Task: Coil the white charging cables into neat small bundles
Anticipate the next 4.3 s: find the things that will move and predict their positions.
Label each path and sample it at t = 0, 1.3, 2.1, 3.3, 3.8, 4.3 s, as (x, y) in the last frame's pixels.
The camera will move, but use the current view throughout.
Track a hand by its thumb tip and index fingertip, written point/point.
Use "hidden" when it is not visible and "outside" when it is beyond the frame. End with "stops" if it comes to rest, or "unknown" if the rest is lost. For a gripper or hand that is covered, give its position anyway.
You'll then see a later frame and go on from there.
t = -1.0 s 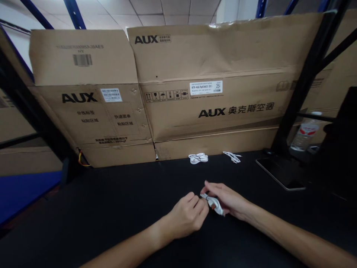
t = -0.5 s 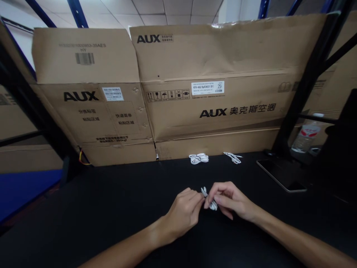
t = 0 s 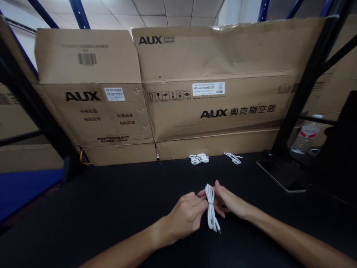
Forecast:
white charging cable: (211, 205) (200, 191) (199, 163) stops
white charging cable: (233, 158) (233, 158) (233, 158) (233, 158) (197, 195) (196, 200)
left hand: (204, 206)/(208, 214) (201, 196)/(204, 200) (201, 207)/(204, 186) (188, 209)/(190, 182) (194, 195)/(194, 192) (194, 185)/(194, 189)
right hand: (212, 183)/(198, 201) (206, 195)/(202, 198) (213, 200)/(207, 177) (216, 204)/(209, 177) (204, 203)/(210, 199) (197, 222)/(197, 198)

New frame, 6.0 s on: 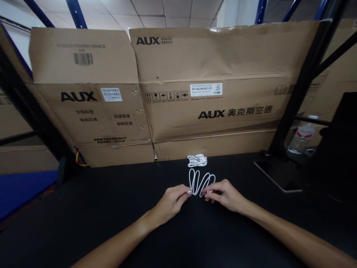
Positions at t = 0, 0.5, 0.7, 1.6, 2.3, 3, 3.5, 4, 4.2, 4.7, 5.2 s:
white charging cable: (200, 183) (197, 190) (196, 189) (202, 173) (199, 179) (197, 169) (201, 180) (202, 191) (200, 195) (214, 181) (205, 186)
left hand: (190, 194)/(195, 196) (187, 189)/(181, 189) (181, 184)/(178, 189) (165, 167)/(164, 175) (171, 172)/(168, 178) (166, 169)/(167, 176) (185, 180)/(183, 180) (203, 197)/(199, 190) (203, 195)/(198, 194) (182, 182)/(178, 174) (186, 195)/(193, 196)
right hand: (205, 195)/(201, 195) (208, 185)/(211, 182) (215, 181)/(218, 185) (240, 159)/(242, 161) (227, 164)/(231, 169) (224, 162)/(224, 170) (217, 165)/(216, 171) (202, 183)/(201, 185) (200, 184)/(194, 189) (209, 180)/(209, 187) (203, 192)/(202, 193)

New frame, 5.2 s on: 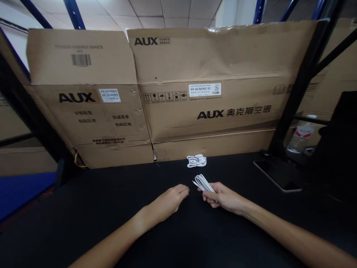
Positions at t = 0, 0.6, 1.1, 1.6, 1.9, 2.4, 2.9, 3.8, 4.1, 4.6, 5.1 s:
white charging cable: (205, 186) (205, 186) (200, 191) (202, 187) (201, 188) (208, 180) (202, 187) (192, 198) stops
left hand: (186, 195)/(193, 197) (191, 199)/(193, 203) (196, 204)/(202, 206) (196, 206)/(202, 210) (195, 204)/(201, 205) (200, 207)/(206, 207) (198, 201)/(203, 204) (196, 192)/(198, 195) (195, 189)/(197, 192) (197, 193)/(196, 197) (198, 194)/(199, 198)
right hand: (203, 192)/(202, 193) (202, 190)/(202, 196) (199, 195)/(194, 201) (202, 191)/(200, 196) (205, 194)/(198, 195) (206, 181)/(203, 184) (201, 192)/(202, 193) (199, 203)/(190, 198) (198, 203)/(190, 199) (198, 204)/(191, 204) (199, 203)/(192, 204)

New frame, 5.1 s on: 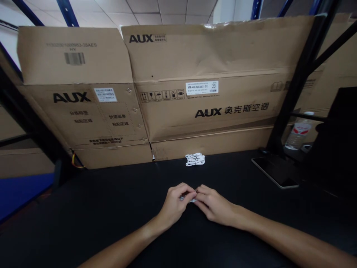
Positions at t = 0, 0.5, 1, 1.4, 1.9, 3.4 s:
white charging cable: (189, 198) (188, 196) (191, 191) stops
left hand: (195, 193)/(196, 197) (194, 190)/(195, 195) (193, 190)/(194, 196) (195, 198)/(198, 186) (196, 201)/(199, 196) (193, 202)/(195, 195)
right hand: (196, 202)/(190, 203) (194, 195)/(196, 199) (196, 194)/(194, 202) (201, 192)/(197, 196) (199, 193)/(193, 197) (199, 192)/(195, 200)

